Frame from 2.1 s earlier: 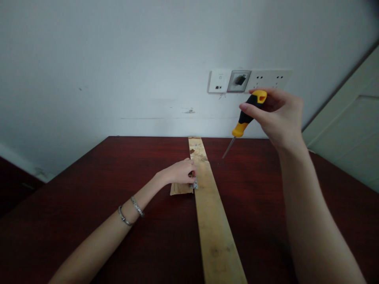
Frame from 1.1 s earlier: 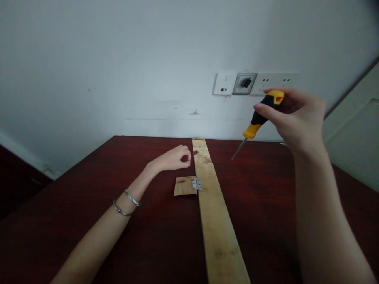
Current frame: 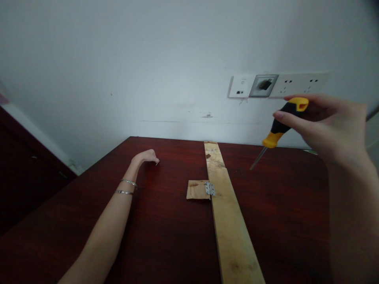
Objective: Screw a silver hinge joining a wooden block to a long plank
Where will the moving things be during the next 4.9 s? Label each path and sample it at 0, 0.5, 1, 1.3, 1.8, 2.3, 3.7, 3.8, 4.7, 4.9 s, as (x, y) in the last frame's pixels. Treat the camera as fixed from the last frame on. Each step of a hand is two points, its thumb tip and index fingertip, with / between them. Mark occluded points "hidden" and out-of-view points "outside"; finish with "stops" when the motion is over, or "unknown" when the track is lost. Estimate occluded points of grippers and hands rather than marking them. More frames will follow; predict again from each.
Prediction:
yellow and black screwdriver: (279, 129) (257, 137) (233, 149) (224, 153) (222, 154) (221, 155) (221, 160) stops
left hand: (158, 163)/(153, 163) (179, 160)/(178, 152) (202, 206)/(204, 173) (203, 206)/(206, 176) (204, 206)/(206, 181) stops
right hand: (271, 117)/(282, 98) (256, 123)/(259, 106) (229, 136)/(230, 124) (218, 144)/(219, 131) (215, 145)/(215, 133) (214, 146)/(214, 133) (209, 151)/(221, 143) (209, 150)/(221, 144) (215, 155)/(215, 141) (221, 156)/(213, 139)

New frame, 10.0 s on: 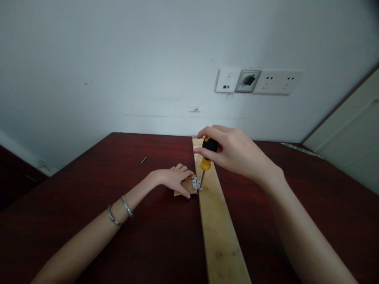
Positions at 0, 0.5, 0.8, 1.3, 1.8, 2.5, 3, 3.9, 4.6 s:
left hand: (192, 200)/(195, 177) (192, 200)/(195, 176) (191, 201)/(195, 177) (192, 200)/(194, 176) (191, 200)/(194, 177) (192, 199)/(195, 176) (192, 200)/(195, 176) (191, 201)/(195, 173) (193, 191)/(198, 168)
right hand: (202, 150)/(199, 141) (207, 150)/(199, 142) (203, 148)/(200, 142) (208, 149)/(201, 137) (207, 148)/(199, 133) (209, 150)/(197, 139) (202, 151)/(198, 139) (211, 151)/(197, 138) (215, 155)/(203, 150)

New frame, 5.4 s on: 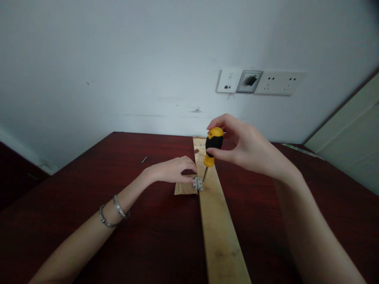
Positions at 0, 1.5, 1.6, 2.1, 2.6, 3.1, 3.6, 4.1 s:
yellow and black screwdriver: (211, 152) (229, 140) (230, 140) (232, 140) (225, 144) (214, 146) (213, 149) (226, 142)
left hand: (196, 182)/(201, 178) (202, 188)/(201, 192) (202, 188)/(200, 191) (204, 183)/(201, 184) (205, 187)/(202, 187) stops
right hand: (211, 150)/(209, 132) (228, 134)/(228, 114) (229, 134)/(229, 113) (231, 133)/(231, 113) (223, 136)/(224, 117) (212, 139)/(213, 123) (210, 141)/(210, 127) (226, 126)/(227, 114)

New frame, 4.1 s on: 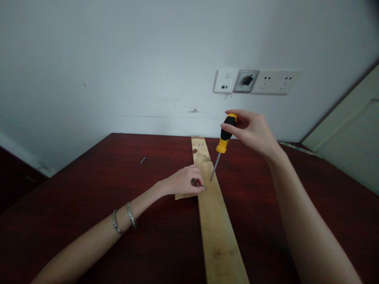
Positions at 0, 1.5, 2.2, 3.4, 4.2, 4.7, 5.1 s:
yellow and black screwdriver: (223, 142) (224, 142) (214, 148) (218, 157) (212, 177) stops
right hand: (222, 126)/(224, 114) (224, 125)/(226, 115) (215, 131)/(216, 127) (215, 140)/(216, 142) (200, 164)/(203, 159) (207, 154)/(206, 150) (207, 185)/(205, 184)

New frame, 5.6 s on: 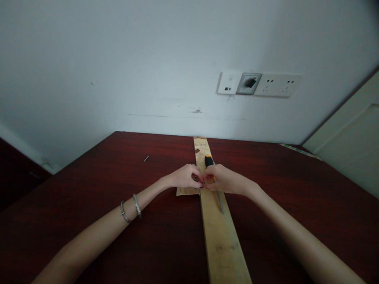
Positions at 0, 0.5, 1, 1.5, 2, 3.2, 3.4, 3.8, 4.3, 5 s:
left hand: (201, 186)/(203, 187) (201, 184)/(201, 181) (189, 201)/(193, 179) (186, 203)/(191, 180) (186, 201)/(189, 182) (187, 199)/(191, 179) (187, 199)/(191, 179) (186, 201)/(192, 180) (195, 193)/(198, 178) (199, 193)/(198, 189)

